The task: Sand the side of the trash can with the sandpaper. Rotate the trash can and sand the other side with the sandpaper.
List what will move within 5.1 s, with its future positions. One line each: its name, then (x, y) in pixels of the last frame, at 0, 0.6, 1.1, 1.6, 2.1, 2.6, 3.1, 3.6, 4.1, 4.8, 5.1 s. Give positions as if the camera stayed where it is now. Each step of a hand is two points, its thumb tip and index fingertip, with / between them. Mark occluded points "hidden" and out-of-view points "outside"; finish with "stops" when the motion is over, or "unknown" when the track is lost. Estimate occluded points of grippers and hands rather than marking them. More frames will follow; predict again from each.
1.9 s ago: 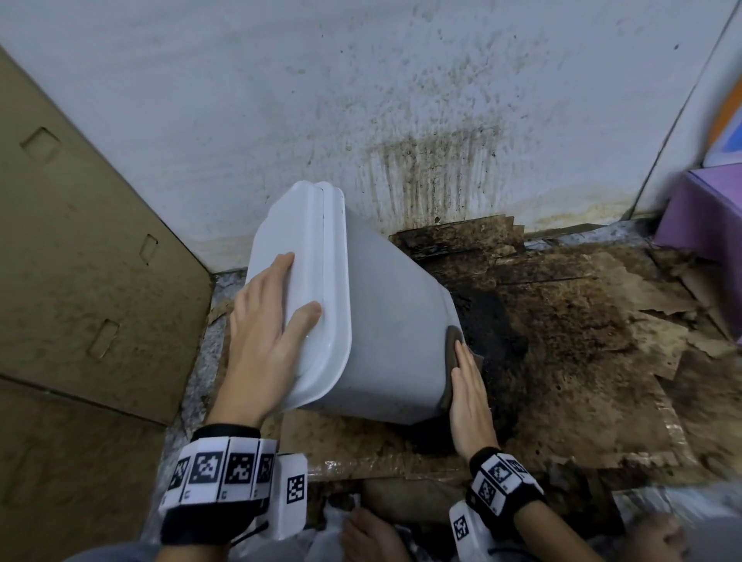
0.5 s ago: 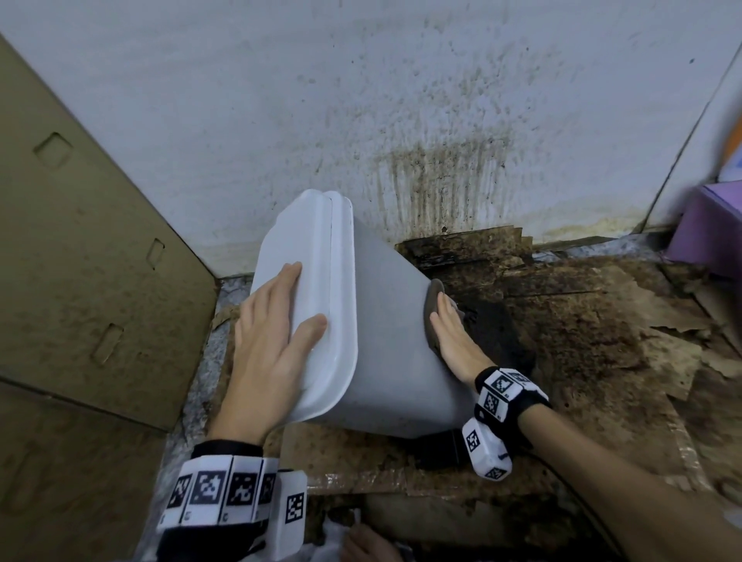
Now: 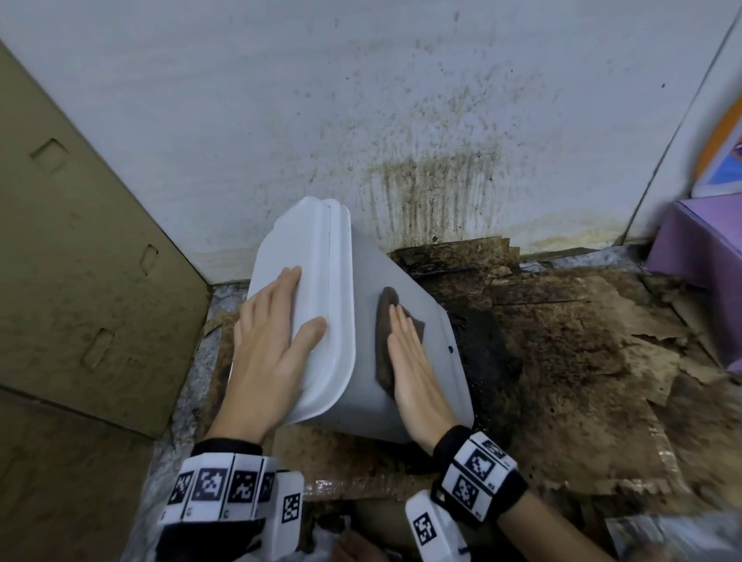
white lidded trash can: (351, 324) (341, 326) (343, 325) (382, 316) (435, 322) (445, 324) (439, 332) (434, 335) (431, 333) (436, 334) (441, 330)
dark brown sandpaper: (388, 334) (372, 320) (392, 292) (446, 268) (514, 276) (523, 280) (514, 315) (516, 270) (505, 206) (573, 264) (565, 261)
left hand: (315, 318)/(300, 265) (319, 321)/(302, 265) (338, 318)/(317, 263) (407, 292)/(388, 245) (381, 292)/(325, 257) (434, 304)/(381, 261) (410, 308)/(383, 255) (377, 319)/(341, 282) (383, 339)/(361, 328) (347, 294)/(324, 262) (334, 291)/(324, 276)
right hand: (393, 337)/(394, 302) (371, 330)/(374, 290) (399, 294)/(385, 263) (424, 280)/(419, 241) (466, 281)/(485, 250) (466, 297)/(504, 258) (444, 323)/(524, 289) (465, 276)/(530, 237) (469, 212)/(495, 188) (519, 260)/(589, 244) (522, 255)/(584, 240)

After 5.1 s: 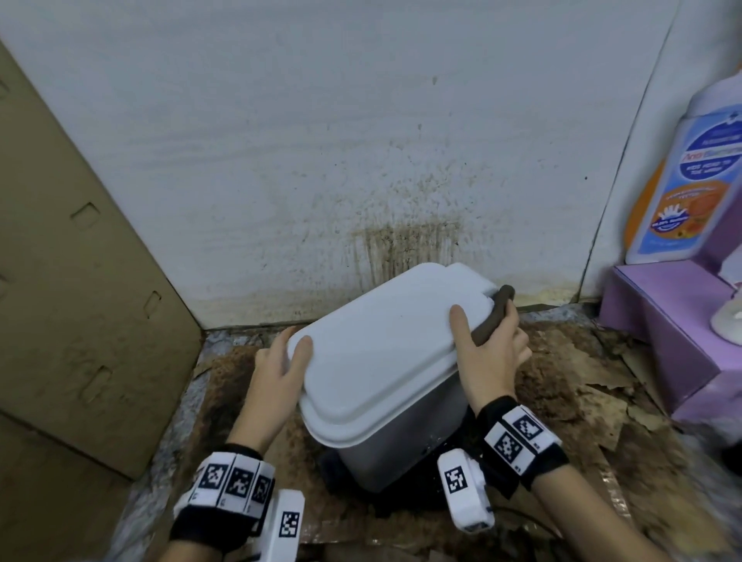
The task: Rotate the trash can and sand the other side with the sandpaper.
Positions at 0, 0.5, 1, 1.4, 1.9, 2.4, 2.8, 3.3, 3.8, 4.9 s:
white lidded trash can: (397, 369) (389, 366) (392, 366) (400, 362) (396, 364) (397, 364) (390, 366) (394, 363) (359, 356) (328, 367)
dark brown sandpaper: (494, 314) (504, 295) (495, 284) (521, 326) (536, 306) (386, 327) (444, 302) (507, 300) (464, 286) (361, 340)
left hand: (309, 333)/(304, 322) (317, 355)/(285, 338) (320, 352)/(283, 329) (309, 318)/(287, 297) (301, 315)/(283, 291) (305, 325)/(303, 297) (304, 325)/(303, 296) (305, 324)/(304, 295) (361, 292)/(359, 266) (332, 286)/(341, 254)
right hand: (459, 308)/(510, 297) (491, 278)/(490, 288) (471, 284)/(483, 267) (491, 320)/(526, 306) (539, 316)/(543, 295) (345, 336)/(363, 303) (423, 320)/(433, 289) (500, 304)/(497, 279) (464, 295)/(457, 268) (366, 324)/(367, 295)

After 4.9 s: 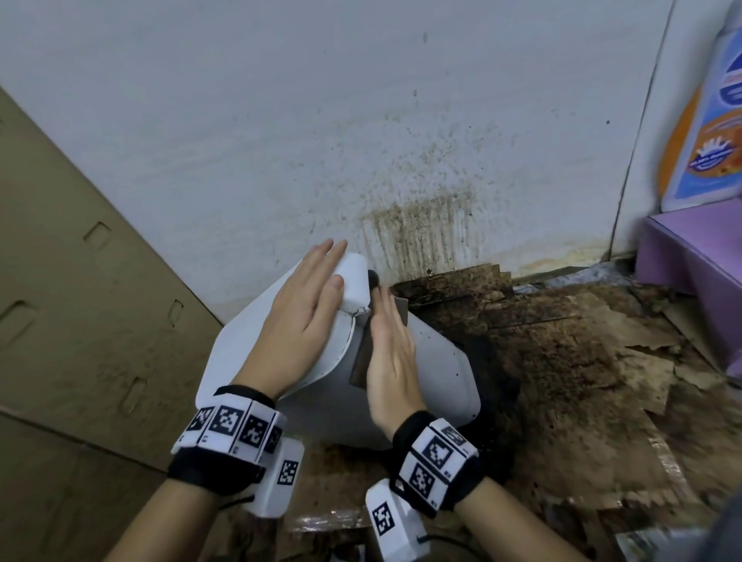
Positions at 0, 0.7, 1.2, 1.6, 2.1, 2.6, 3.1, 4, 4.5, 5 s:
white lidded trash can: (342, 362) (322, 356) (316, 352) (319, 354) (315, 356) (318, 353) (317, 350) (309, 354) stops
dark brown sandpaper: (374, 330) (365, 324) (433, 352) (361, 326) (400, 344) (435, 358) (374, 330) (428, 348) (344, 313) (370, 323)
left hand: (336, 278)/(342, 242) (310, 278)/(318, 244) (298, 277)/(309, 246) (290, 279)/(305, 249) (285, 277)/(297, 248) (287, 277)/(301, 247) (284, 275)/(300, 245) (290, 275)/(304, 246) stops
right hand: (377, 313)/(376, 282) (373, 325)/(373, 292) (442, 352)/(438, 329) (366, 327)/(370, 292) (409, 350)/(404, 317) (449, 359)/(442, 333) (383, 332)/(381, 301) (434, 349)/(433, 326) (354, 297)/(351, 275) (377, 321)/(375, 290)

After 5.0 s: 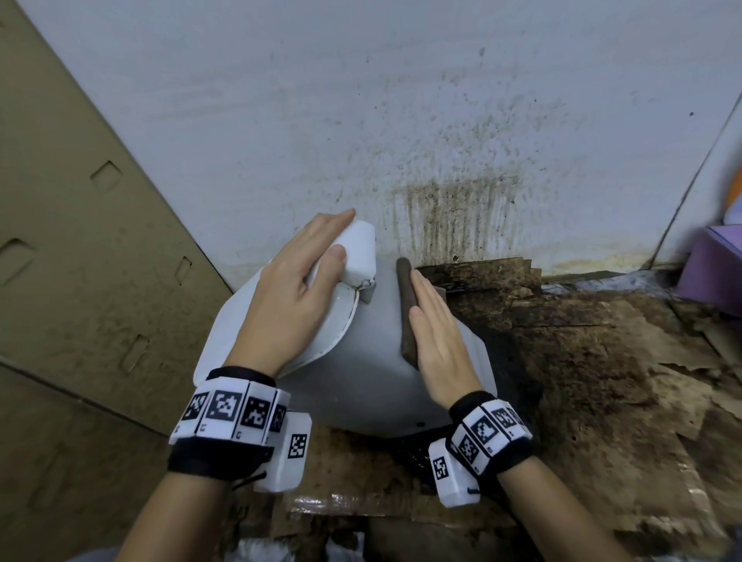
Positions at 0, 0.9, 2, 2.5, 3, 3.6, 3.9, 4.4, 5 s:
dark brown sandpaper: (407, 311) (392, 303) (461, 341) (373, 315) (455, 352) (466, 353) (443, 337) (392, 284) (408, 248)
left hand: (335, 245)/(351, 212) (334, 245)/(350, 209) (330, 245)/(346, 211) (326, 248)/(342, 212) (327, 244)/(344, 211) (323, 244)/(340, 210) (325, 242)/(343, 209) (341, 244)/(353, 208) (353, 245)/(358, 199)
right hand: (416, 309)/(415, 274) (408, 297)/(401, 260) (477, 329)/(469, 314) (375, 317)/(381, 270) (460, 364)/(467, 328) (470, 362)/(473, 335) (450, 346)/(450, 319) (408, 267)/(387, 246) (422, 215)/(402, 195)

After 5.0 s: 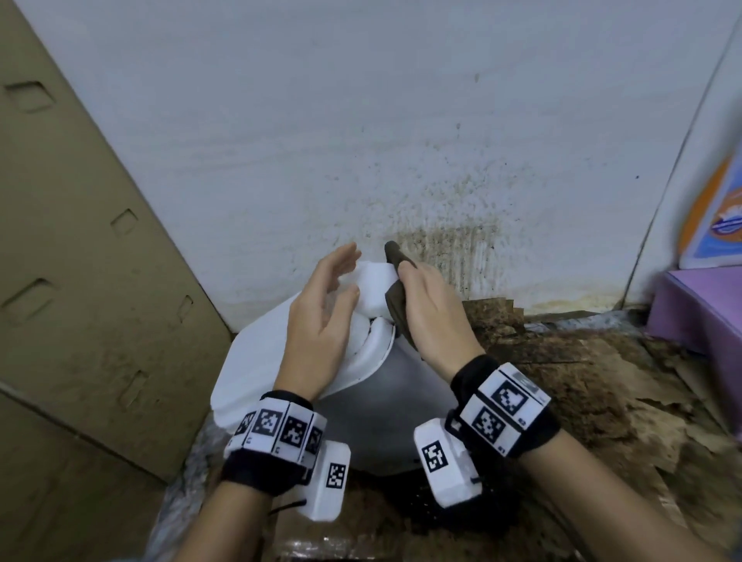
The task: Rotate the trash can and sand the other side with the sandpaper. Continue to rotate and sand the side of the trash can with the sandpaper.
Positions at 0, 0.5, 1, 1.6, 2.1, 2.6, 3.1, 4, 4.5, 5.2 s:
white lidded trash can: (342, 371) (385, 373) (423, 374) (435, 376) (431, 377) (426, 381) (436, 380) (444, 376) (443, 362) (447, 365)
dark brown sandpaper: (397, 290) (469, 289) (537, 308) (553, 321) (558, 373) (584, 328) (494, 306) (522, 327) (520, 356) (509, 330)
left hand: (350, 287)/(355, 249) (319, 309)/(338, 304) (349, 343)/(309, 320) (360, 337)/(329, 312) (347, 308)/(317, 295) (337, 323)/(292, 345) (407, 357)/(369, 341) (409, 342)/(371, 329) (402, 325)/(390, 310) (430, 343)/(385, 313)
right hand: (407, 262)/(392, 245) (478, 282)/(462, 258) (509, 307)/(519, 281) (515, 319)/(533, 291) (539, 364)/(562, 336) (587, 332)/(590, 298) (485, 320)/(475, 290) (488, 327)/(492, 302) (491, 352)/(518, 320) (472, 329)/(490, 296)

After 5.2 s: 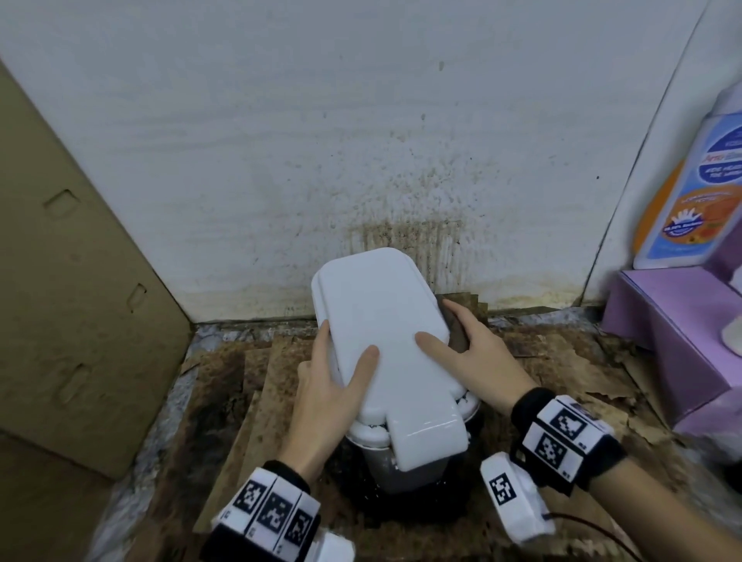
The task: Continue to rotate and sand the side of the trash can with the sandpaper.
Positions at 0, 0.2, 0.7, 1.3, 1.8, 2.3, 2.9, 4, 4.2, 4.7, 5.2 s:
white lidded trash can: (392, 365) (392, 366) (388, 368) (363, 373) (329, 375) (319, 371) (312, 370) (317, 369) (317, 367) (318, 370) (315, 374)
dark brown sandpaper: (456, 330) (459, 332) (458, 350) (426, 337) (394, 363) (357, 335) (342, 344) (349, 355) (348, 355) (365, 395) (379, 404)
left hand: (373, 344)/(333, 311) (373, 347)/(340, 311) (363, 347)/(340, 304) (371, 350)/(353, 302) (329, 345)/(318, 305) (319, 347)/(316, 307) (316, 350)/(315, 309) (320, 345)/(313, 307) (324, 347)/(314, 305) (305, 348)/(295, 309) (291, 349)/(283, 311)
right hand: (417, 330)/(441, 295) (420, 332)/(445, 297) (425, 346)/(458, 313) (423, 343)/(428, 310) (398, 343)/(394, 316) (352, 360)/(359, 320) (338, 360)/(342, 316) (350, 378)/(361, 333) (349, 379)/(359, 333) (373, 402)/(375, 367) (384, 413)/(388, 382)

